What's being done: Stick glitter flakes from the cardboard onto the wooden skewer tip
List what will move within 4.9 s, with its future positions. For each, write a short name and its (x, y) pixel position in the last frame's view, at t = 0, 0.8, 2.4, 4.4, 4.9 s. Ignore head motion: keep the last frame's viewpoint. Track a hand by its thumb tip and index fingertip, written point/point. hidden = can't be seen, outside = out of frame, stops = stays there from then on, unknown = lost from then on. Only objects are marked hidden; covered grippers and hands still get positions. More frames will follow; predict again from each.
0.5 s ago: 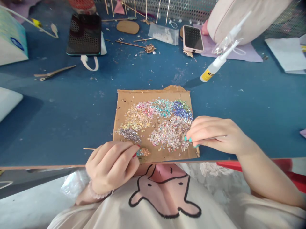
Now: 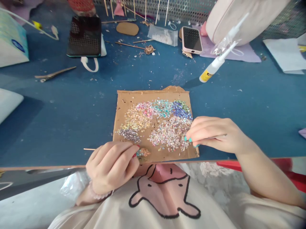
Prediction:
thin metal picking tool: (207, 138) (210, 135) (203, 124) (206, 124) (204, 122)
right hand: (192, 143)/(192, 146) (194, 141)/(193, 143) (191, 127)/(190, 130) (195, 126)/(194, 130) (193, 124)/(192, 129)

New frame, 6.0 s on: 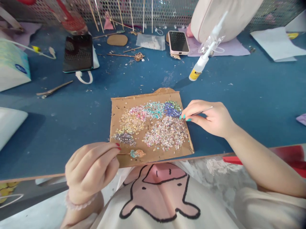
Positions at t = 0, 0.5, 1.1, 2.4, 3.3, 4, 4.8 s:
thin metal picking tool: (197, 113) (199, 114) (194, 117) (197, 116) (197, 117) (199, 117) (159, 110)
left hand: (107, 154)/(124, 152) (111, 149)/(119, 152) (111, 151)/(119, 152) (113, 152)/(121, 153) (113, 150)/(121, 153) (113, 150)/(122, 153) (116, 153)/(125, 150)
right hand: (185, 116)/(184, 121) (187, 118)/(187, 122) (185, 120)/(185, 125) (186, 120)/(186, 124) (186, 120)/(186, 125) (186, 120)/(186, 125) (151, 120)/(151, 121)

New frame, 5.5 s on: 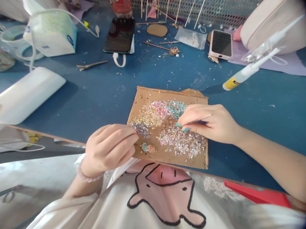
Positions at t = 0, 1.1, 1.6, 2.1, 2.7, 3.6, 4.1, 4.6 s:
thin metal picking tool: (194, 122) (182, 130) (174, 128) (174, 125) (174, 125) (172, 126) (176, 124) (187, 131)
right hand: (181, 126)/(181, 130) (167, 135)/(167, 136) (162, 130)/(162, 133) (163, 126)/(162, 130) (163, 125)/(162, 130) (162, 126)/(162, 130) (165, 124)/(164, 129) (174, 133)/(174, 138)

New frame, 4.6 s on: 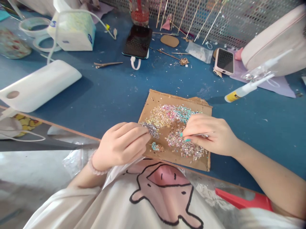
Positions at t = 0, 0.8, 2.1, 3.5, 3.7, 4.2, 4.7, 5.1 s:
thin metal picking tool: (196, 134) (197, 131) (197, 136) (197, 136) (197, 136) (196, 137) (196, 136) (193, 127)
right hand: (184, 135)/(184, 140) (186, 132)/(186, 136) (185, 135)/(185, 140) (185, 135)/(184, 140) (185, 136)/(185, 140) (184, 136)/(184, 141) (185, 135)/(184, 139) (181, 127)/(179, 132)

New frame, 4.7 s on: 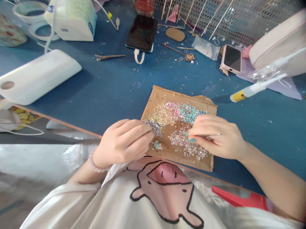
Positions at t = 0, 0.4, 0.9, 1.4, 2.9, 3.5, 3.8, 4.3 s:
thin metal picking tool: (201, 135) (199, 127) (198, 135) (198, 135) (194, 136) (188, 132) stops
right hand: (190, 135)/(189, 139) (186, 126)/(183, 132) (184, 136)/(184, 140) (186, 136)/(184, 140) (179, 137)/(177, 139) (178, 131)/(175, 136) stops

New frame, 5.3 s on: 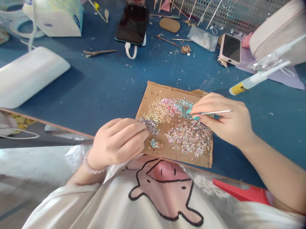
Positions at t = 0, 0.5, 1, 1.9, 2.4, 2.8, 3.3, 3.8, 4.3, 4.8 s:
thin metal picking tool: (209, 113) (201, 142) (196, 143) (199, 147) (192, 142) (186, 141) (183, 139) (190, 135) (200, 114) (188, 148)
left hand: (138, 134)/(147, 137) (124, 138)/(139, 137) (130, 140)/(143, 133) (135, 142)/(150, 128) (130, 137)/(145, 138) (136, 140)/(144, 140) (135, 144)/(144, 142) (137, 144)/(144, 142) (139, 143)/(144, 143) (140, 144)/(145, 142)
right hand: (193, 113)/(189, 119) (186, 146)/(185, 146) (183, 146)/(181, 146) (185, 149)/(183, 150) (178, 146)/(176, 146) (173, 144)/(172, 146) (171, 142)/(169, 144) (177, 136)/(175, 140) (187, 114)/(183, 118) (176, 153)/(174, 152)

